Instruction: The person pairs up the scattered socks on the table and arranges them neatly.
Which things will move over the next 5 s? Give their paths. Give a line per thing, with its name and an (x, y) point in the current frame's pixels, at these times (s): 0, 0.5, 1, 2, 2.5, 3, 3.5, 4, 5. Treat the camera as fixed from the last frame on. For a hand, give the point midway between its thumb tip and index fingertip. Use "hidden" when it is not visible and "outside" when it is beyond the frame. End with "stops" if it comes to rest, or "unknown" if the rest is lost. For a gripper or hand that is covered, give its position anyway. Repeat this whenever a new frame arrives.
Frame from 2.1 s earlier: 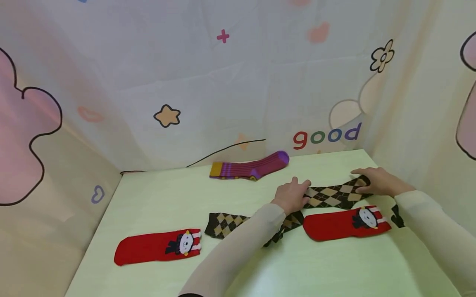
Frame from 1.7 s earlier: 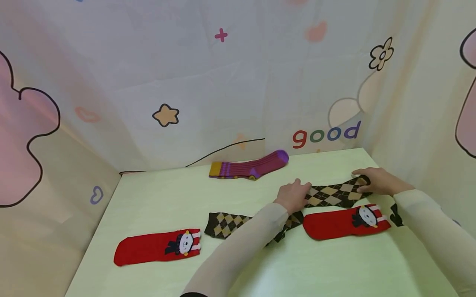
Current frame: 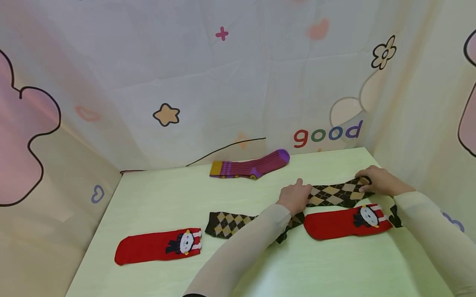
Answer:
brown argyle sock: (338, 195) (339, 195) (340, 194) (347, 185) (347, 180) (341, 180) (330, 180) (319, 180) (289, 182)
left hand: (307, 194) (307, 195) (304, 192) (313, 183) (313, 180) (306, 179) (294, 177) (280, 179) (250, 178)
right hand: (352, 182) (353, 183) (354, 181) (367, 169) (370, 162) (366, 158) (361, 165) (349, 165) (324, 170)

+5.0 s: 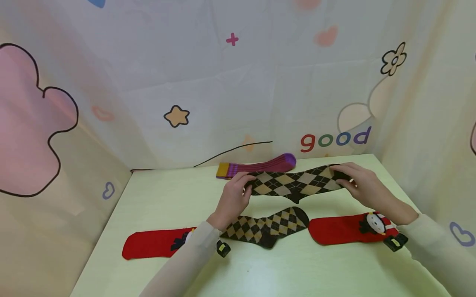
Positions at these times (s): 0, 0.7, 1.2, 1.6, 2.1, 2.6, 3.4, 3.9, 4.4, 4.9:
brown argyle sock: (295, 185) (279, 187) (272, 189) (269, 192) (266, 197) (264, 204) (264, 221) (264, 224) stops
left hand: (255, 180) (241, 182) (234, 184) (230, 187) (228, 191) (226, 195) (227, 210) (227, 212) (227, 215) (227, 216)
right hand: (330, 174) (315, 177) (309, 179) (305, 181) (303, 185) (300, 189) (296, 202) (296, 203) (294, 205) (293, 207)

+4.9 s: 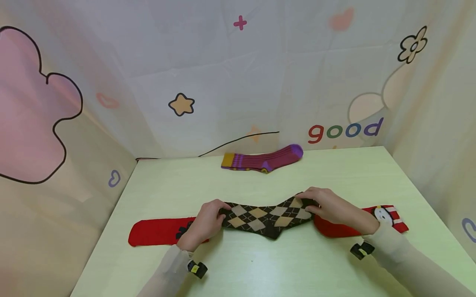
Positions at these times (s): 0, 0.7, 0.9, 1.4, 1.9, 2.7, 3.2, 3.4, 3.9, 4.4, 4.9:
left hand: (232, 208) (231, 208) (232, 209) (232, 209) (234, 210) (234, 211) (234, 211) (234, 210) (234, 205) (240, 205) (246, 209)
right hand: (299, 200) (298, 202) (298, 202) (298, 203) (298, 203) (299, 205) (299, 205) (298, 204) (299, 202) (291, 204) (286, 211)

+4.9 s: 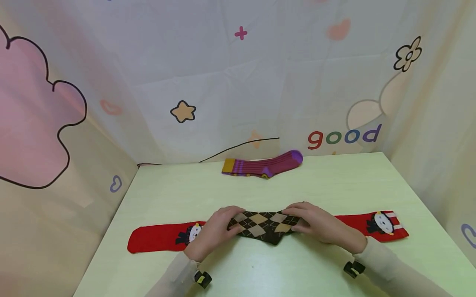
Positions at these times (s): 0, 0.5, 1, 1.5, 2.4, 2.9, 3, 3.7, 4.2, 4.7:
brown argyle sock: (269, 225) (268, 225) (269, 225) (268, 225) (269, 220) (270, 218) (270, 217) (270, 211) (270, 208) (270, 205)
left hand: (246, 214) (246, 223) (245, 224) (245, 223) (246, 219) (247, 216) (247, 215) (248, 210) (250, 207) (250, 203)
right hand: (286, 216) (288, 221) (289, 223) (289, 222) (290, 218) (291, 215) (291, 214) (291, 209) (291, 205) (291, 202)

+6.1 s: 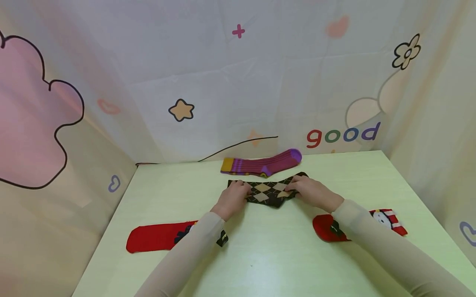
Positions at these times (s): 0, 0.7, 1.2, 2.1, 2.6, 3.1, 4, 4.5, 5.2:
brown argyle sock: (269, 192) (269, 189) (267, 185) (266, 183) stops
left hand: (249, 193) (248, 188) (247, 187) (245, 185) (245, 185) (245, 185) (245, 185) (247, 185) (231, 184)
right hand: (290, 190) (288, 187) (286, 184) stops

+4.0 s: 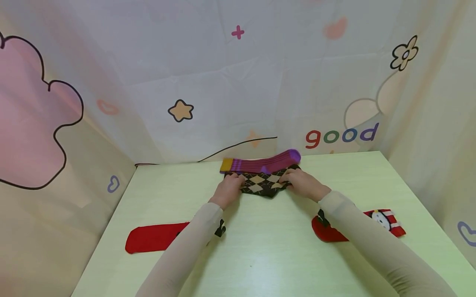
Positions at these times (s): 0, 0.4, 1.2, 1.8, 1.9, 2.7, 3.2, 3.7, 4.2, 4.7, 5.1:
left hand: (244, 185) (246, 185) (230, 185) (209, 189) (205, 191) (181, 204) (173, 211) (166, 217) (163, 223) stops
right hand: (283, 183) (281, 183) (265, 186) (253, 192) (251, 193) (231, 202) (217, 209) (209, 215) (203, 219) (200, 225) (200, 230)

